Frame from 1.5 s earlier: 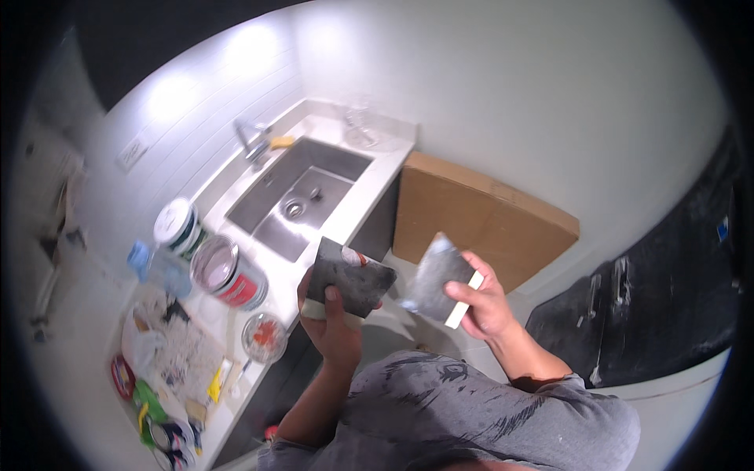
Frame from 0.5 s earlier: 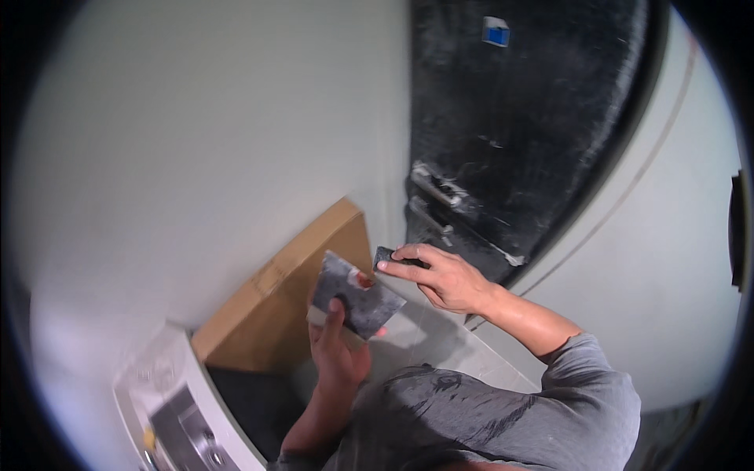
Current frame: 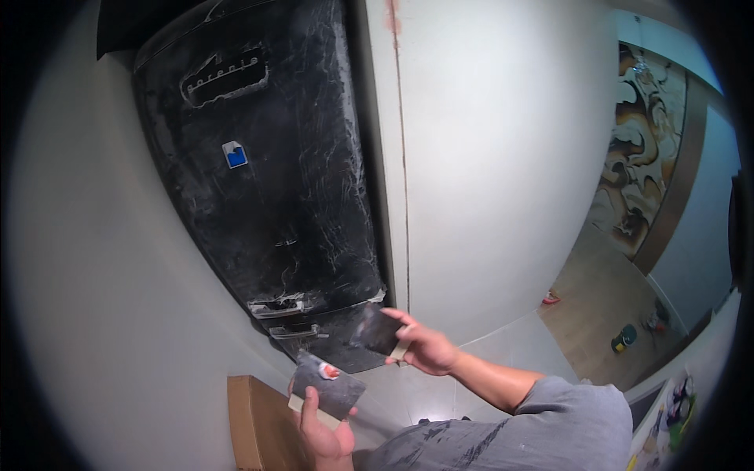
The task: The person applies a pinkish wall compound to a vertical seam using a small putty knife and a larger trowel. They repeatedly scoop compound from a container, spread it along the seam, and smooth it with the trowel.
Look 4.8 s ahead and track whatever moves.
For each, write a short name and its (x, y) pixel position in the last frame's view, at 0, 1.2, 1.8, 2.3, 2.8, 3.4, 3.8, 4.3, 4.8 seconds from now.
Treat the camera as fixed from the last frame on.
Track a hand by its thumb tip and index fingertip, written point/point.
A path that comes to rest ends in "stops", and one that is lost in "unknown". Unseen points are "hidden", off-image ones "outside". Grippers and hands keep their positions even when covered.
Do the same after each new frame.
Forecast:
metal scraper with cream grip: (325, 389) (453, 271) (417, 259) (414, 253) (408, 251) (406, 253) (394, 257) (393, 260) (402, 264)
metal scraper with cream grip: (381, 332) (500, 241) (458, 246) (452, 237) (455, 257) (440, 243) (449, 229) (438, 240) (441, 243)
left hand: (311, 389)/(303, 369) (454, 267)/(453, 255) (417, 255)/(426, 247) (402, 244)/(414, 233) (408, 258)/(403, 240) (390, 245)/(402, 232) (388, 253)/(395, 240) (395, 260)/(397, 246) (404, 261)/(406, 249)
right hand: (398, 330)/(377, 314) (514, 280)/(497, 266) (466, 285)/(445, 268) (461, 265)/(444, 243) (466, 246)/(459, 238) (462, 260)/(435, 240) (455, 257)/(430, 253) (445, 269)/(429, 261) (449, 273)/(433, 265)

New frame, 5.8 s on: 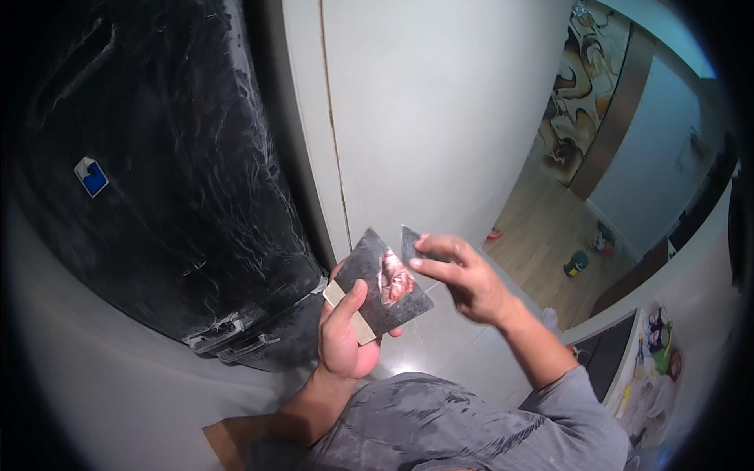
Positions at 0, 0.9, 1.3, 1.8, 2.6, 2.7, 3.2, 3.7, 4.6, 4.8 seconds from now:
metal scraper with cream grip: (378, 286) (364, 296) (359, 290) (358, 290) (364, 280) (371, 281) (340, 270) (374, 304) (357, 282) (360, 281)
metal scraper with cream grip: (419, 248) (450, 252) (423, 240) (422, 255) (424, 262) (433, 257) (481, 230) (446, 242) (424, 251) (427, 250)
left hand: (355, 279)/(365, 253) (356, 298)/(354, 269) (340, 285)/(347, 255) (354, 288)/(355, 263) (370, 278)/(364, 251) (371, 277)/(371, 252) (328, 275)/(326, 245) (360, 299)/(351, 269) (353, 279)/(354, 256) (353, 279)/(354, 257)
right hand: (445, 276)/(412, 265) (457, 276)/(459, 220) (449, 257)/(407, 255) (441, 290)/(408, 288) (448, 291)/(419, 290) (455, 285)/(423, 284) (479, 251)/(480, 203) (450, 266)/(449, 196) (439, 286)/(413, 285) (442, 291)/(415, 290)

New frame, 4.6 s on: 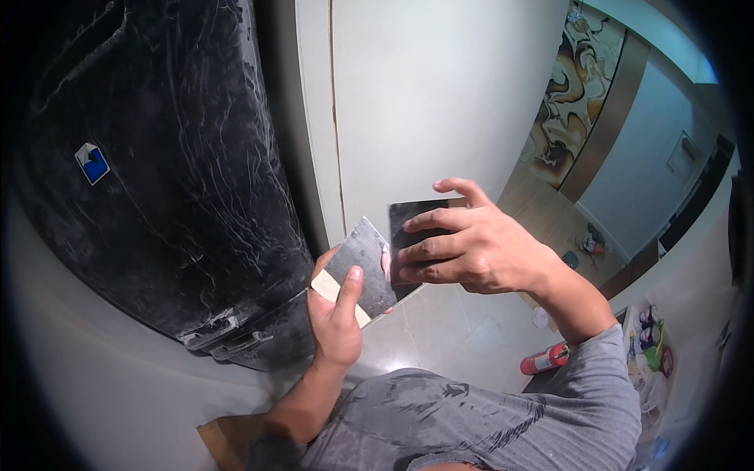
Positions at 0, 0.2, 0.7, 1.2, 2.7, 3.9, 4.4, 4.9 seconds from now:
metal scraper with cream grip: (359, 272) (362, 272) (350, 255) (378, 201) (307, 213) (330, 227) (333, 235) (323, 203)
metal scraper with cream grip: (426, 240) (429, 240) (413, 247) (478, 201) (433, 78) outside outside outside
left hand: (355, 269)/(355, 247) (355, 270)/(356, 248) (347, 249)/(350, 230) (362, 202)/(342, 174) (293, 206)/(292, 189) (321, 224)/(317, 212) (326, 232)/(322, 217) (303, 197)/(302, 179)
right hand: (441, 274)/(416, 273) (444, 280)/(418, 279) (444, 255)/(404, 262) (494, 204)/(476, 167) (450, 88)/(420, 60) outside outside outside

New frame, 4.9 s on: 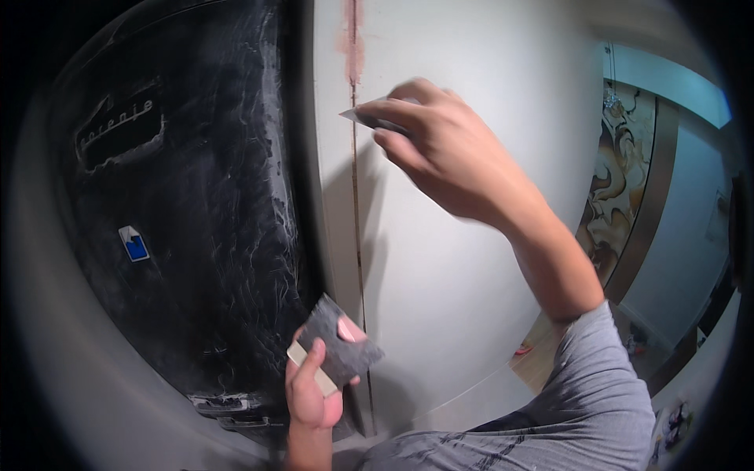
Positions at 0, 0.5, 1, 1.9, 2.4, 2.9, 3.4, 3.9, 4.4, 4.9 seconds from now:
metal scraper with cream grip: (333, 345) (331, 314) (335, 305) (299, 294) (313, 305) (316, 295) (324, 314) (310, 302) (307, 304) (298, 307)
metal scraper with cream grip: (371, 119) (370, 281) (389, 269) (381, 75) (354, 54) (368, 227) (409, 241) (409, 177) (375, 101) (398, 83)
left hand: (315, 339)/(319, 318) (309, 310)/(314, 286) (330, 298)/(329, 276) (282, 289)/(281, 271) (298, 299)/(297, 278) (296, 290)/(303, 278) (311, 307)/(318, 283) (301, 301)/(297, 277) (296, 299)/(292, 282) (288, 302)/(284, 284)
right hand: (390, 142)/(377, 122) (403, 306)/(372, 283) (425, 304)/(395, 300) (401, 102)/(369, 97) (360, 66)/(364, 52) (409, 246)/(368, 206) (426, 284)/(377, 271) (429, 217)/(391, 207) (397, 128)/(365, 124) (404, 101)/(386, 84)

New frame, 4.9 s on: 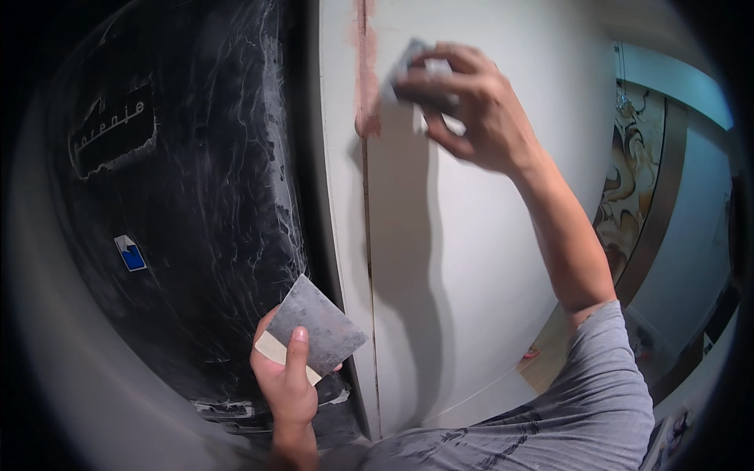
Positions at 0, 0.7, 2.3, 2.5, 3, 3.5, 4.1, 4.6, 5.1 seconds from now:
metal scraper with cream grip: (309, 330) (325, 316) (297, 313) (292, 319) (306, 343) (438, 346) outside outside (434, 468)
metal scraper with cream grip: (419, 82) (396, 240) (389, 115) (399, 116) (359, 60) (516, 352) (607, 456) outside (469, 463)
small white stick tool: hidden hidden hidden hidden hidden hidden hidden outside (544, 421)
left hand: (298, 325)/(293, 304) (307, 311)/(311, 299) (283, 311)/(279, 291) (277, 316)/(274, 297) (287, 339)/(288, 316) (425, 338)/(429, 319) (586, 463)/(584, 463) outside (427, 465)/(437, 455)
right hand: (427, 103)/(406, 83) (423, 268)/(386, 227) (409, 149)/(375, 144) (418, 151)/(384, 142) (358, 80)/(359, 55) (540, 374)/(508, 349) (616, 459)/(608, 450) unknown

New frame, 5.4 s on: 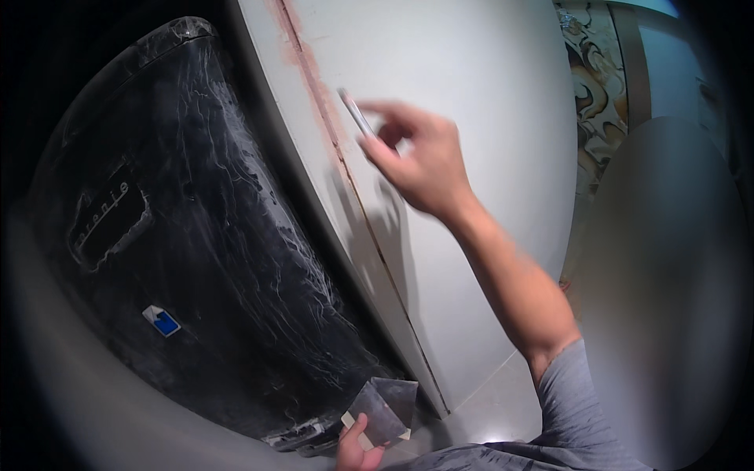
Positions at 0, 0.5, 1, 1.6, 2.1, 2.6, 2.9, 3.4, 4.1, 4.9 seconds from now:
metal scraper with cream grip: (373, 417) (345, 402) (336, 401) (330, 407) (332, 408) (331, 406) (333, 404) (338, 350) (362, 346) (367, 338)
metal scraper with cream grip: (399, 402) (367, 382) (358, 382) (353, 391) (354, 392) (354, 391) (355, 390) (351, 397) (363, 399) (367, 388)
small white stick tool: (356, 114) (320, 48) (326, 60) (328, 88) (334, 119) (340, 152) (344, 169) (324, 266) (322, 315) (333, 290)
left hand: (365, 418)/(374, 406) (335, 405)/(343, 393) (325, 401)/(333, 395) (321, 406)/(330, 400) (330, 416)/(336, 407) (320, 406)/(329, 400) (326, 410)/(333, 400) (323, 348)/(342, 340) (351, 340)/(368, 333) (352, 329)/(370, 323)
right hand: (367, 137)/(362, 111) (323, 68)/(324, 47) (321, 76)/(328, 57) (329, 109)/(331, 89) (340, 142)/(343, 120) (352, 173)/(352, 150) (357, 188)/(356, 165) (388, 274)/(379, 260) (410, 322)/(403, 318) (419, 299)/(404, 297)

